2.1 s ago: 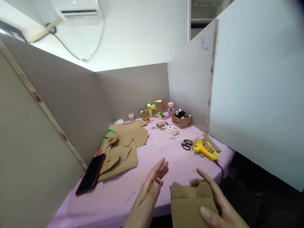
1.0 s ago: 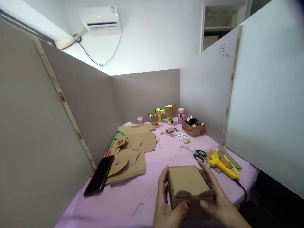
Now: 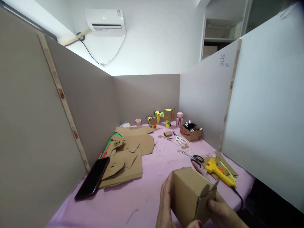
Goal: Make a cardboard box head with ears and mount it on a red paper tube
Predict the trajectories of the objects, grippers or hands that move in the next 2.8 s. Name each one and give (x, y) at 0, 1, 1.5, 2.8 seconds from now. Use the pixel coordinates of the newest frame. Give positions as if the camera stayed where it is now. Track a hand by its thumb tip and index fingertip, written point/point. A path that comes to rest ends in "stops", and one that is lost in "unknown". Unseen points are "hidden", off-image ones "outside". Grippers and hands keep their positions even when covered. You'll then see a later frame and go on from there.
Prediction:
cardboard box head with ears: (192, 196) (188, 203) (186, 201) (186, 208)
left hand: (197, 224)/(170, 176) (183, 221)/(153, 176) (182, 211)/(155, 173) (179, 188)/(179, 180)
right hand: (213, 199)/(189, 165) (205, 223)/(200, 166) (211, 218)/(198, 167) (195, 198)/(192, 172)

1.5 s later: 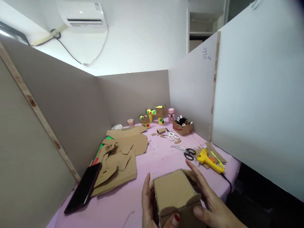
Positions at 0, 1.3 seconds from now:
cardboard box head with ears: (177, 198) (177, 205)
left hand: (171, 210)/(146, 174) (168, 188)/(169, 178)
right hand: (200, 212)/(188, 162) (185, 194)/(184, 167)

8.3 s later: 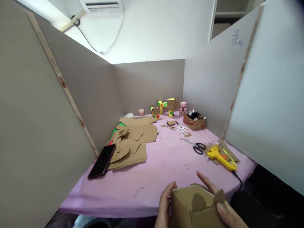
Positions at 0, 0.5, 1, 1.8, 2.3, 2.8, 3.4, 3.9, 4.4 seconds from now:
cardboard box head with ears: (196, 208) (193, 204) (193, 201) (193, 200) (204, 193) (188, 183) (168, 164) stops
yellow hot glue gun: (219, 156) (219, 156) (219, 156) (219, 156) (219, 156) (219, 156) (215, 153) (227, 148) (230, 158)
right hand: (218, 198)/(198, 175) (216, 213)/(197, 174) (208, 200)/(199, 171) (202, 209)/(197, 171) (216, 190)/(198, 183) (202, 161)/(188, 160) (218, 158)/(215, 151) (229, 157)/(229, 148) (226, 162)/(224, 161)

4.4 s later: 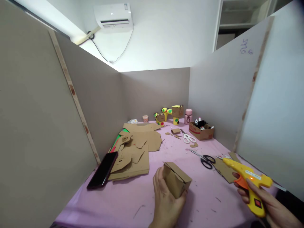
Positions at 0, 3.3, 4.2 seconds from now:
cardboard box head with ears: (176, 180) (175, 192) (175, 192)
yellow hot glue gun: (248, 177) (230, 201) (218, 192)
left hand: (180, 190)/(163, 167) (175, 192)/(181, 166) (174, 192)/(181, 166)
right hand: (244, 183)/(240, 181) (227, 217)/outside (218, 206)/(233, 219)

